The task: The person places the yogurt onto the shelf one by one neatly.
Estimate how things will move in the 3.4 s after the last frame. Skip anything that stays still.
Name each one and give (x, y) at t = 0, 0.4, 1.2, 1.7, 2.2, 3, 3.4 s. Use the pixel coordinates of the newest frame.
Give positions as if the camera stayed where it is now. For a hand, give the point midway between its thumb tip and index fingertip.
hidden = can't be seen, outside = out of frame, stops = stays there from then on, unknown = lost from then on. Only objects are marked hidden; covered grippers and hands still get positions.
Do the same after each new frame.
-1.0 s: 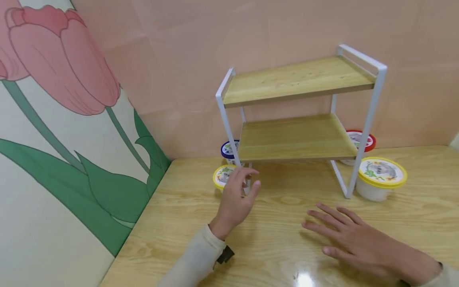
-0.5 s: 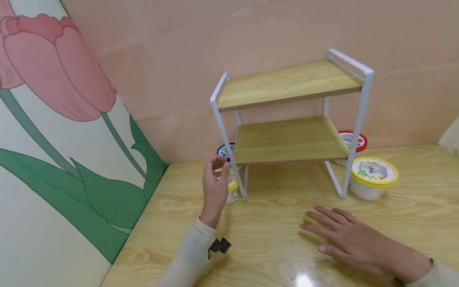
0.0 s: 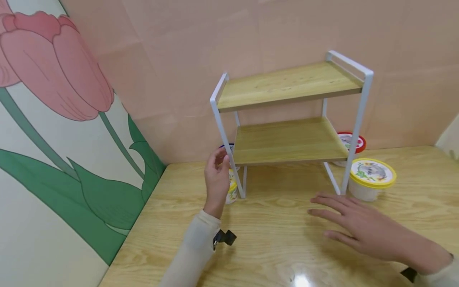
yogurt tub with yellow lid: (369, 179) (369, 179) (366, 179) (368, 180) (371, 186) (374, 192) (374, 192)
right hand: (325, 223) (371, 173) (376, 171) (376, 171) (381, 179) (391, 186) (383, 182)

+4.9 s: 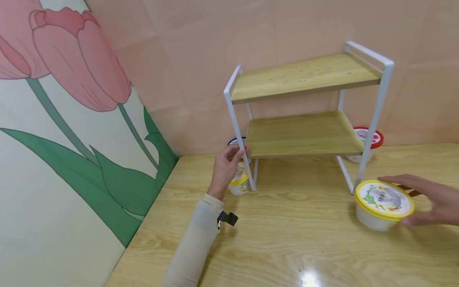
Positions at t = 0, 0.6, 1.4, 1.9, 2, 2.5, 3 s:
yogurt tub with yellow lid: (382, 206) (362, 206) (343, 206) (337, 205) (337, 204) (333, 202) (328, 201)
right hand: (401, 200) (380, 202) (360, 204) (354, 198) (355, 199) (347, 195) (342, 196)

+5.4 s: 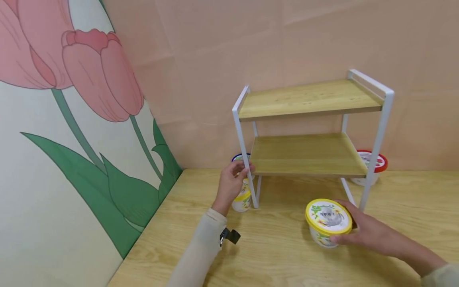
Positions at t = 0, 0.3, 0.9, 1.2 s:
yogurt tub with yellow lid: (328, 223) (326, 224) (331, 211) (336, 195)
right hand: (340, 219) (340, 219) (345, 206) (352, 191)

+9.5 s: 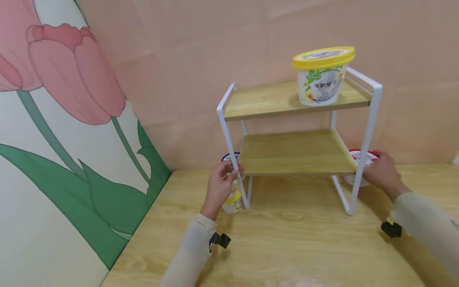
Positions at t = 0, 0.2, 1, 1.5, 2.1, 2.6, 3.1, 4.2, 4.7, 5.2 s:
yogurt tub with red lid: (361, 166) (362, 168) (371, 182) (376, 191) (378, 195) (383, 205) (384, 204) (382, 207) (382, 211) (382, 214)
right hand: (372, 159) (374, 162) (379, 176) (387, 184) (387, 190) (390, 198) (401, 191) (398, 201) (398, 206) (398, 210)

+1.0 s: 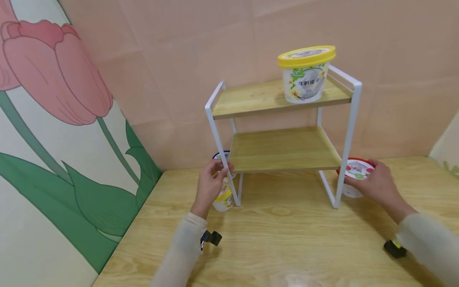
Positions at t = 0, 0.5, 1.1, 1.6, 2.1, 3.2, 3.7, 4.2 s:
yogurt tub with red lid: (355, 177) (360, 185) (362, 189) (366, 198) (367, 198) (365, 200) (366, 204) (365, 207)
right hand: (362, 170) (370, 178) (370, 184) (372, 192) (382, 184) (380, 193) (380, 199) (379, 202)

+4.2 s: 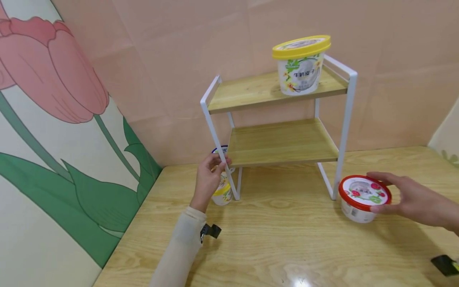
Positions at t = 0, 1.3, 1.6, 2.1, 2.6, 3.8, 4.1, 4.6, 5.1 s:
yogurt tub with red lid: (363, 198) (363, 202) (359, 204) (355, 204) (354, 203) (346, 204) (346, 204) (344, 204) (339, 204)
right hand: (377, 193) (372, 193) (369, 195) (365, 194) (364, 192) (361, 193) (360, 199) (357, 199) (354, 198)

